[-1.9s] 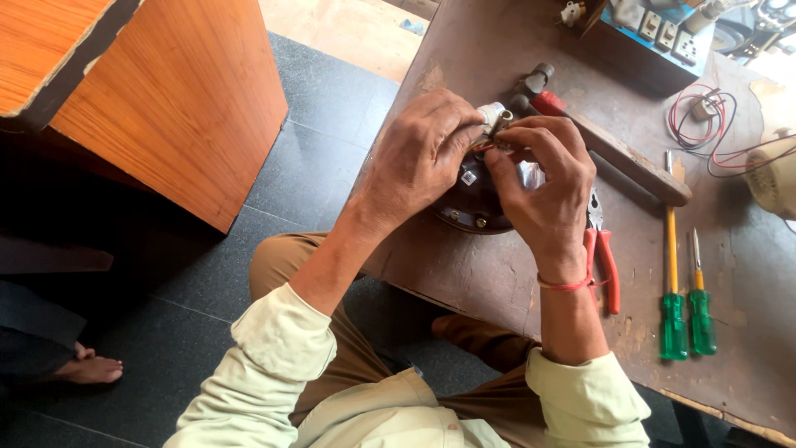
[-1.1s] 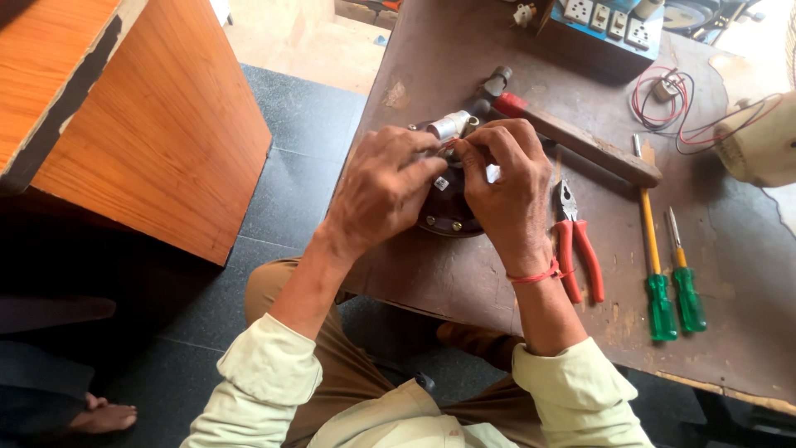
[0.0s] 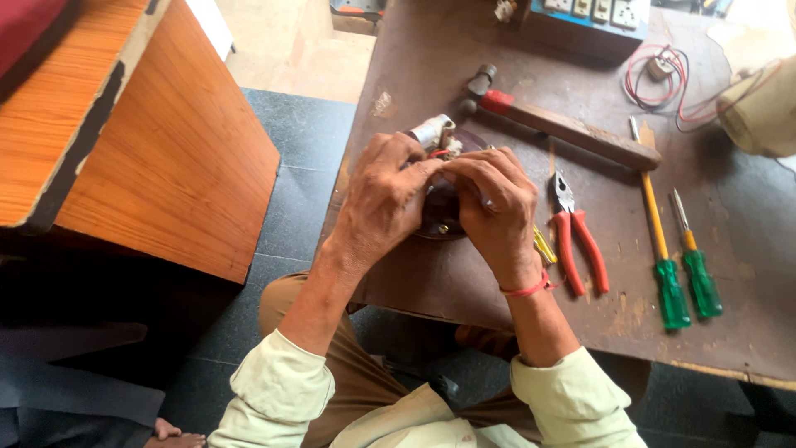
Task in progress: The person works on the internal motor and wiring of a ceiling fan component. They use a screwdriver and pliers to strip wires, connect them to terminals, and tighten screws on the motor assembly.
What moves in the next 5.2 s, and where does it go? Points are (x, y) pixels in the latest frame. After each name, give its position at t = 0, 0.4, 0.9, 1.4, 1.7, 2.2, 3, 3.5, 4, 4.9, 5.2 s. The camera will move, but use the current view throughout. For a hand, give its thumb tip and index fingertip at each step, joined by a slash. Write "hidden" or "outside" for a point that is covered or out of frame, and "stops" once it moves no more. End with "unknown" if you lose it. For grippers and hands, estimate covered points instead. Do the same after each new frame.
small yellow screwdriver: (542, 245) (542, 245) (542, 245) (542, 245) (542, 245) (542, 245) (542, 245) (542, 245) (542, 245) (526, 232) (582, 210)
left hand: (426, 176)/(441, 160) (439, 179)/(440, 166) (436, 177)/(439, 166) (434, 172)/(437, 163) (431, 168)/(437, 160) (427, 169)/(427, 166) (430, 171)/(429, 172) (435, 167)/(436, 161) (439, 167)/(439, 157) (435, 166)/(444, 157) (434, 160)/(442, 159)
right hand: (459, 175)/(449, 162) (471, 175)/(453, 159) (460, 163)/(464, 153) (467, 162)/(468, 154) (460, 166)/(463, 138) (456, 161)/(453, 139) (450, 162)/(452, 141) (453, 162)/(454, 141) (459, 166)/(454, 138) (531, 258)/(544, 252) (596, 229)/(602, 224)

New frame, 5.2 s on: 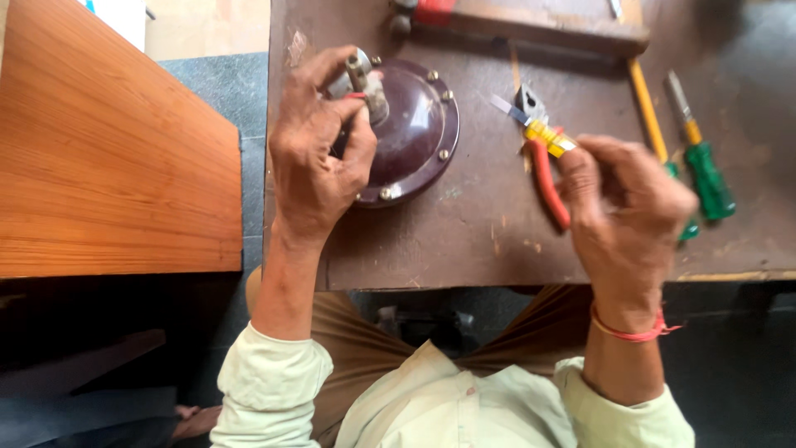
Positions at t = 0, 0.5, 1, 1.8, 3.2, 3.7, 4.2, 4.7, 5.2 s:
small yellow screwdriver: (542, 133) (479, 125) (447, 112) (447, 110) (426, 104) stops
left hand: (361, 109)/(370, 105) (365, 94)/(373, 91) (359, 94)/(367, 89) (365, 94)/(372, 85) (360, 100)/(357, 89) (360, 102)/(357, 93) (363, 104)/(362, 93) stops
right hand: (568, 150)/(575, 143) (504, 136)/(513, 123) (473, 125)/(478, 115) (461, 125)/(472, 101) (428, 101)/(427, 90) (423, 108)/(424, 91) (432, 92)/(435, 95) (436, 104)/(429, 92) (415, 111)/(418, 81)

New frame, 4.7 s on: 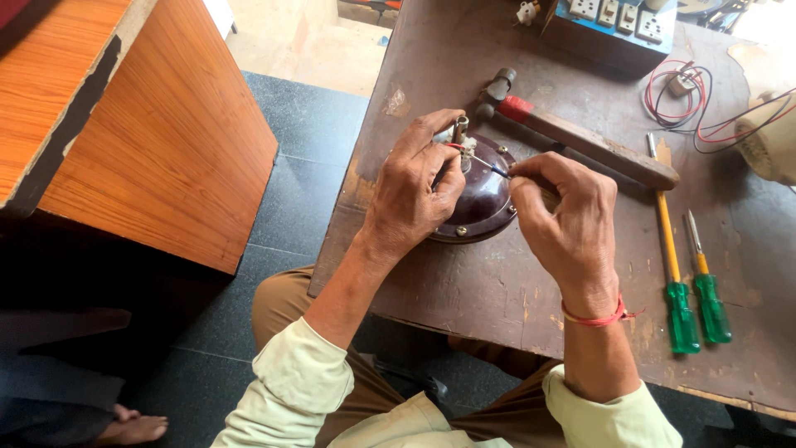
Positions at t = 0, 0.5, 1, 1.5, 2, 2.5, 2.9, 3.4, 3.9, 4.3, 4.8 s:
small yellow screwdriver: (517, 179) (524, 183) (522, 186) (518, 183) (512, 185) (519, 191) (526, 198) (526, 201) (527, 200) (542, 203) (519, 235)
left hand: (455, 160)/(456, 152) (456, 162)/(459, 153) (456, 162)/(457, 153) (455, 161)/(456, 150) (453, 160)/(456, 151) (456, 165)/(459, 164) (456, 169)/(461, 163) (457, 169)/(465, 158) (457, 171)/(467, 160) (463, 166)/(466, 159) (472, 165)/(474, 156)
right hand: (522, 181)/(516, 170) (504, 181)/(512, 159) (509, 180)/(511, 161) (508, 181)/(510, 162) (491, 189)/(494, 163) (523, 194)/(518, 184) (523, 197)/(519, 188) (519, 196)/(514, 187) (522, 196)/(517, 188) (536, 198)/(542, 192) (527, 182)/(532, 179)

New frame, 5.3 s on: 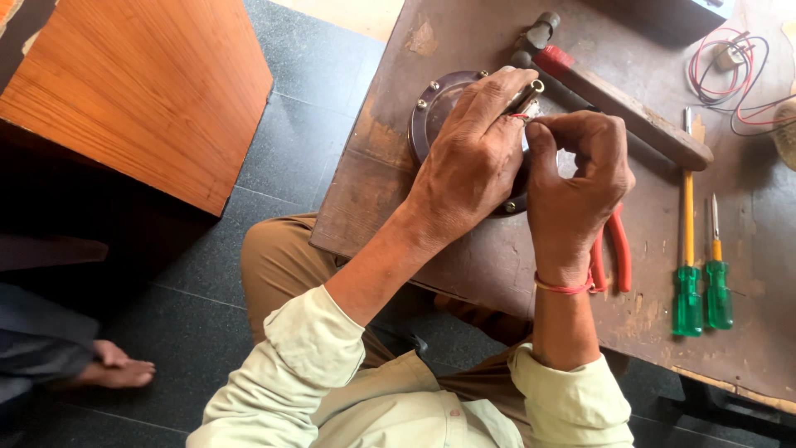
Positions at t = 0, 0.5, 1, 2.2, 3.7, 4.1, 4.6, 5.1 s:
maroon ceiling fan motor with wired shaft: (488, 142) (488, 144) (488, 143) (497, 155) stops
left hand: (517, 127)/(521, 114) (503, 134)/(511, 110) (508, 122)/(507, 96) (500, 144)/(510, 140) (505, 141)/(519, 133) (501, 145)/(508, 127) (505, 137)/(499, 122) (506, 136)/(501, 124)
right hand: (536, 123)/(552, 133) (530, 118)/(544, 121) (526, 116)/(540, 119) (528, 142)/(534, 137) (530, 146)/(535, 138) (524, 150)/(533, 143) (536, 130)/(541, 109) (528, 122)/(538, 104)

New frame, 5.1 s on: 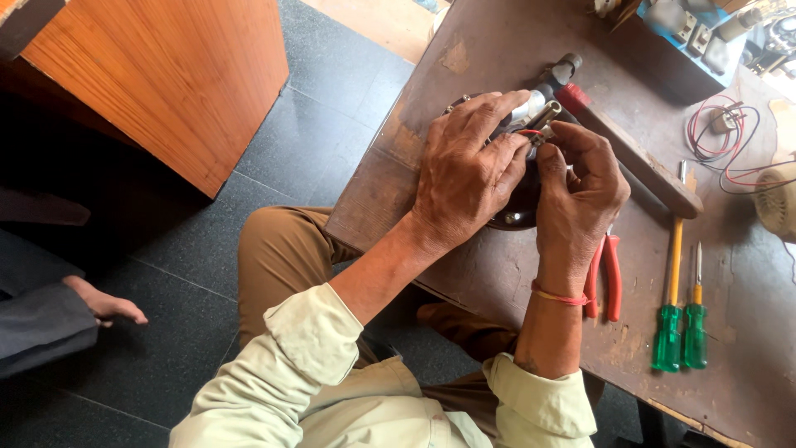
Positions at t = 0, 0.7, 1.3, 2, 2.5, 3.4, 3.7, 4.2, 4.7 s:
small yellow screwdriver: hidden hidden hidden hidden hidden (529, 237) (529, 237) (560, 218) (535, 211)
left hand: (525, 151)/(521, 139) (524, 147)/(521, 135) (523, 147)/(520, 133) (520, 150)/(522, 129) (515, 150)/(520, 119) (520, 143)/(521, 133) (503, 148)/(501, 143) (519, 150)/(520, 140) (513, 153)/(515, 139)
right hand: (545, 142)/(556, 126) (542, 146)/(550, 135) (536, 144)/(546, 134) (535, 147)/(544, 134) (528, 149)/(538, 133) (534, 160)/(545, 133) (602, 247)/(621, 230) (574, 236)/(587, 218) (555, 221)/(566, 205)

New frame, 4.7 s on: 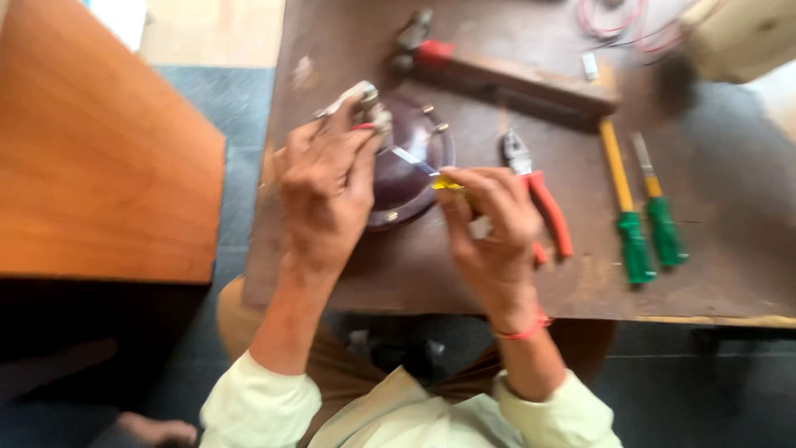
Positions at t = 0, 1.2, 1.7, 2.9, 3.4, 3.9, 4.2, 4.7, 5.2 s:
small yellow screwdriver: (443, 182) (430, 171) (438, 161) (446, 159) (447, 156) (460, 151) (458, 144) (459, 144) (452, 145)
left hand: (376, 148)/(369, 135) (373, 141)/(357, 113) (385, 133)/(380, 120) (389, 139)/(382, 124) (389, 139)/(382, 125) (388, 137)/(381, 119) (384, 138)/(377, 121) (386, 136)/(375, 111) (386, 139)/(376, 119)
right hand: (445, 196)/(441, 179) (438, 174)/(441, 150) (438, 163)/(444, 143) (439, 165)/(446, 147) (437, 163)/(443, 146) (440, 152)/(459, 141) (449, 148)/(453, 140) (444, 152)/(448, 142) (444, 155)/(433, 137)

